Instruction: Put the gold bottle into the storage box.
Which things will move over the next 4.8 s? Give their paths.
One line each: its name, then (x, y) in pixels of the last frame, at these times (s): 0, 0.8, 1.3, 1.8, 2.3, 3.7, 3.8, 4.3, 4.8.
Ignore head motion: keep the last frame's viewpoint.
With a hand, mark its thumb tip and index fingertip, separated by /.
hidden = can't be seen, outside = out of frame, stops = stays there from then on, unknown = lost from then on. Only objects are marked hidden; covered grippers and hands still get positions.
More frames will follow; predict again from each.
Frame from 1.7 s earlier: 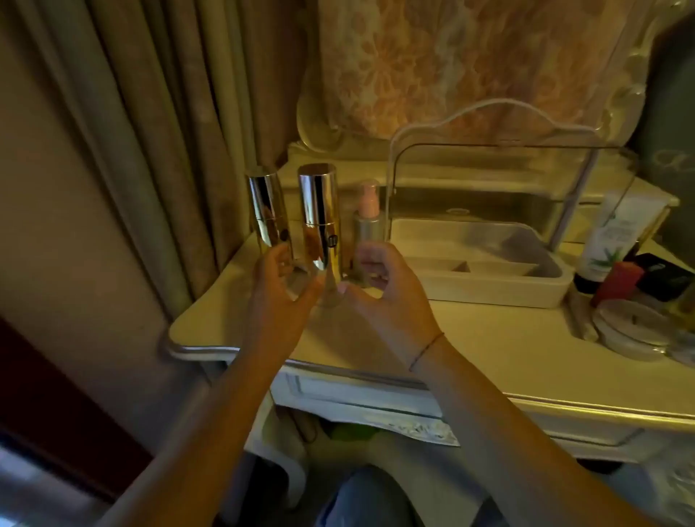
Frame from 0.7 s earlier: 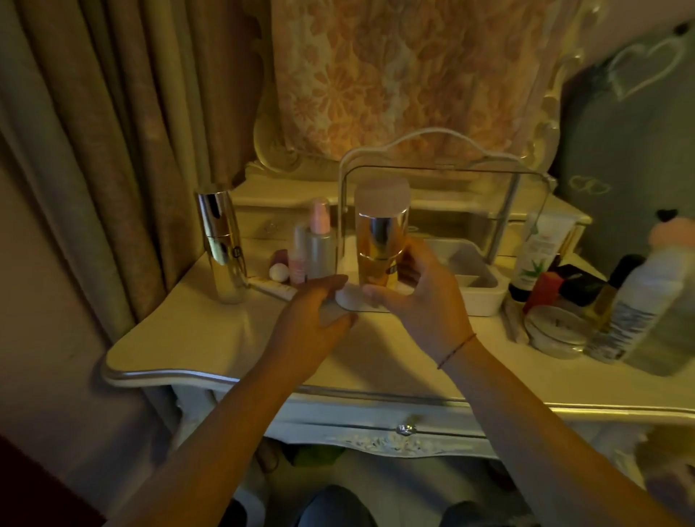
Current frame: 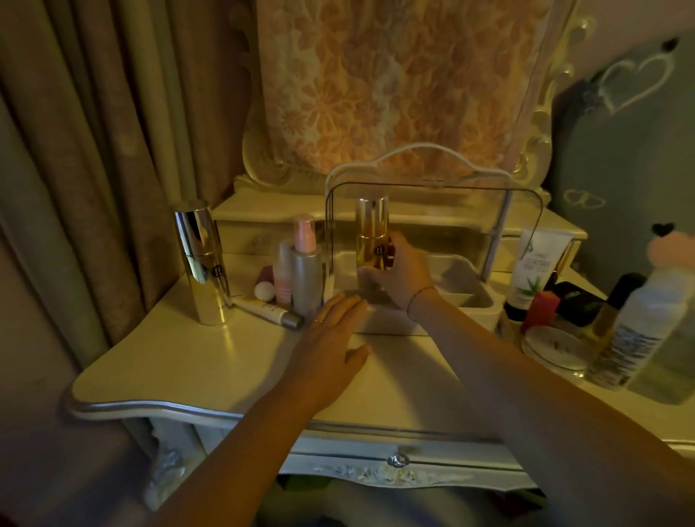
tall gold bottle: (371, 243) (354, 232) stops
shorter gold bottle: (203, 263) (203, 263) (203, 263) (205, 261) (213, 279) (391, 240) (392, 238) (383, 237) (383, 238)
left hand: (369, 339)/(368, 292) (373, 340)/(366, 291) (334, 326)/(327, 290) (233, 296)/(217, 285) (229, 332)/(225, 306) (381, 332)/(375, 291) stops
right hand: (355, 268)/(371, 245) (336, 254)/(355, 233) (356, 257)/(385, 231) (218, 299)/(240, 268) (203, 317)/(213, 289) (383, 259)/(389, 244) (380, 256)/(389, 243) (372, 252)/(385, 237) (372, 266)/(385, 250)

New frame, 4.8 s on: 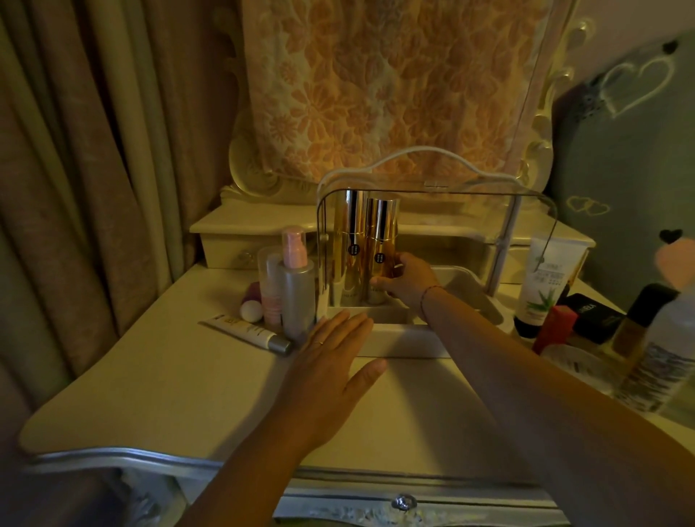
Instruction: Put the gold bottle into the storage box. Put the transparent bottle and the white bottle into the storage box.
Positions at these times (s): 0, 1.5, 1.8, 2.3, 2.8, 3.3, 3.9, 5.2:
transparent bottle: hidden outside outside outside (531, 316) (449, 245) (454, 260) (465, 252)
left hand: (383, 358)/(374, 308) (374, 362)/(367, 318) (388, 365)/(390, 323) (394, 371)/(379, 320) (390, 368)/(381, 317) (385, 359)/(381, 314) (385, 362)/(380, 313) (393, 371)/(379, 320)
right hand: (369, 281)/(383, 263) outside (679, 386)/outside outside (490, 352)/(535, 298) (422, 266)/(456, 245) (460, 277)/(476, 259) (623, 365)/(687, 369)

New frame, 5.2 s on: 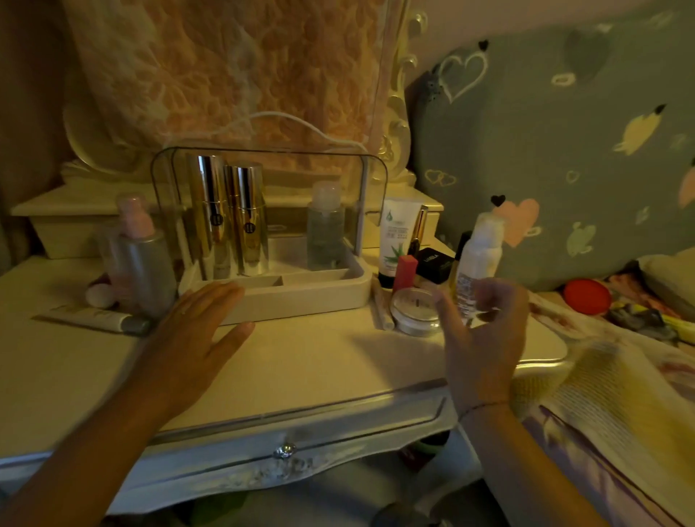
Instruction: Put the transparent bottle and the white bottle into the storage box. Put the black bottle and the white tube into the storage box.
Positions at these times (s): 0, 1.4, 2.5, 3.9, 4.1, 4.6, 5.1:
white spray bottle: (477, 266) (295, 213) (281, 223) stops
black-capped foundation bottle: (460, 255) (460, 255) (460, 255) (478, 240) (398, 238) (303, 233) (300, 243)
right hand: (436, 290)/(473, 285) (280, 234)/(296, 214) (277, 246)/(287, 246) (469, 253)/(475, 237) (390, 255)/(393, 233) (300, 245)/(306, 227) (299, 262)/(301, 248)

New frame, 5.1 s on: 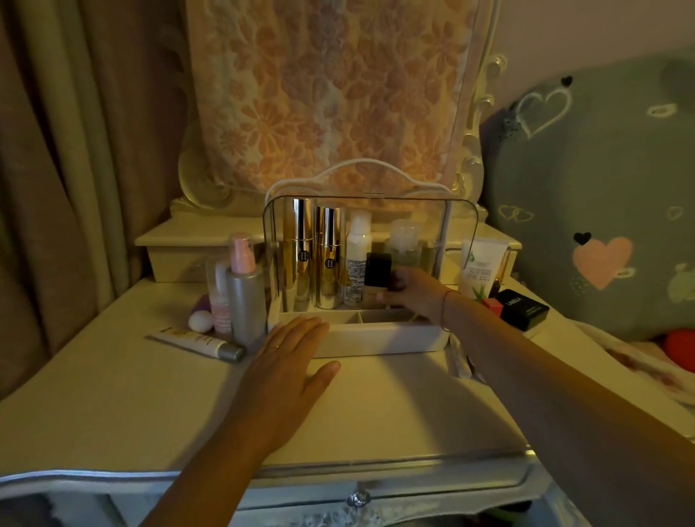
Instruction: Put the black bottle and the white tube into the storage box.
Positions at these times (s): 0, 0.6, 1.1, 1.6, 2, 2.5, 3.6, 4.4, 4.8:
black-capped foundation bottle: (377, 279) (380, 280) (379, 278) (395, 278) (414, 279) (421, 278) stops
white aloe tube: (480, 272) (480, 272) (480, 272) (480, 272) (480, 272) (480, 272) (480, 272) (513, 250) (560, 233)
left hand: (336, 360)/(330, 313) (337, 358)/(331, 314) (369, 281)/(356, 264) (388, 290)/(385, 283) (406, 293)/(403, 286) (407, 293)/(402, 292) (344, 346)/(347, 314) (332, 355)/(329, 309) (333, 356)/(329, 308)
right hand: (375, 298)/(375, 283) (377, 297)/(378, 282) (382, 293)/(379, 283) (401, 319)/(393, 311) (409, 323)/(397, 309) (409, 323)/(397, 309) (486, 280)/(497, 268) (514, 236)/(516, 242) (557, 208)/(561, 214)

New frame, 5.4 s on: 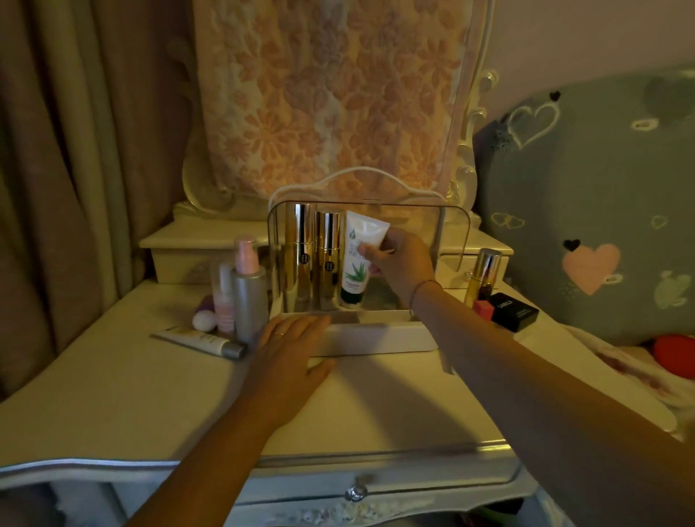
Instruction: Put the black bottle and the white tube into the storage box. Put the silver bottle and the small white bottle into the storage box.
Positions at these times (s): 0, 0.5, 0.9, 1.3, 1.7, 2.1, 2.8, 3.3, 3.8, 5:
white aloe tube: (361, 258) (354, 267) stops
silver bottle with pink cap: (251, 293) (251, 293) (251, 293) (251, 293) (251, 293) (250, 293) (323, 306) (351, 308) (336, 311) (351, 316)
left hand: (334, 353)/(330, 307) (334, 351)/(330, 305) (334, 350)/(331, 304) (327, 330)/(325, 303) (252, 296)/(218, 280) (271, 295)/(231, 279) (338, 325)/(310, 289) (335, 324)/(334, 293) (344, 325)/(332, 279) (348, 344)/(343, 308)
right hand: (360, 243)/(364, 237) (355, 272)/(362, 267) (352, 280)/(361, 267) (356, 282)/(373, 261) (363, 314)/(374, 295) (353, 326)/(363, 306) (307, 355)/(319, 310) (362, 289)/(360, 278) (355, 293)/(343, 288) (340, 330)/(343, 297)

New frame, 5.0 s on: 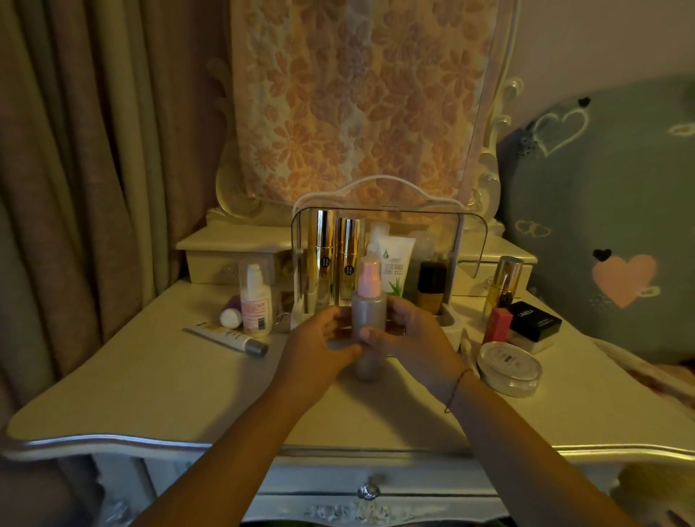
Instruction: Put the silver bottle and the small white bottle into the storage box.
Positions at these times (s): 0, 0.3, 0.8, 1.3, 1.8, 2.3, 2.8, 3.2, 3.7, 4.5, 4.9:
white aloe tube: (394, 272) (394, 272) (396, 269) (396, 271) (372, 271) (371, 269) (370, 271) (371, 270) (366, 273) stops
silver bottle with pink cap: (368, 318) (422, 273) (426, 272) (428, 275) (404, 266) (395, 270) stops
left hand: (365, 345)/(360, 310) (366, 305)/(366, 290) (402, 267)/(382, 256) (404, 270)/(380, 257) (376, 267)/(360, 259) (374, 274)/(362, 261) (368, 277)/(360, 272) (360, 277)/(356, 278) (324, 344)/(326, 315) (222, 351)/(200, 320) (220, 349)/(205, 327)
right hand: (357, 331)/(362, 299) (408, 278)/(421, 254) (412, 272)/(427, 251) (414, 276)/(429, 260) (390, 267)/(408, 256) (404, 291)/(402, 277) (398, 290)/(394, 284) (400, 290)/(393, 289) (360, 301)/(360, 288) (243, 290)/(262, 272) (234, 294)/(254, 281)

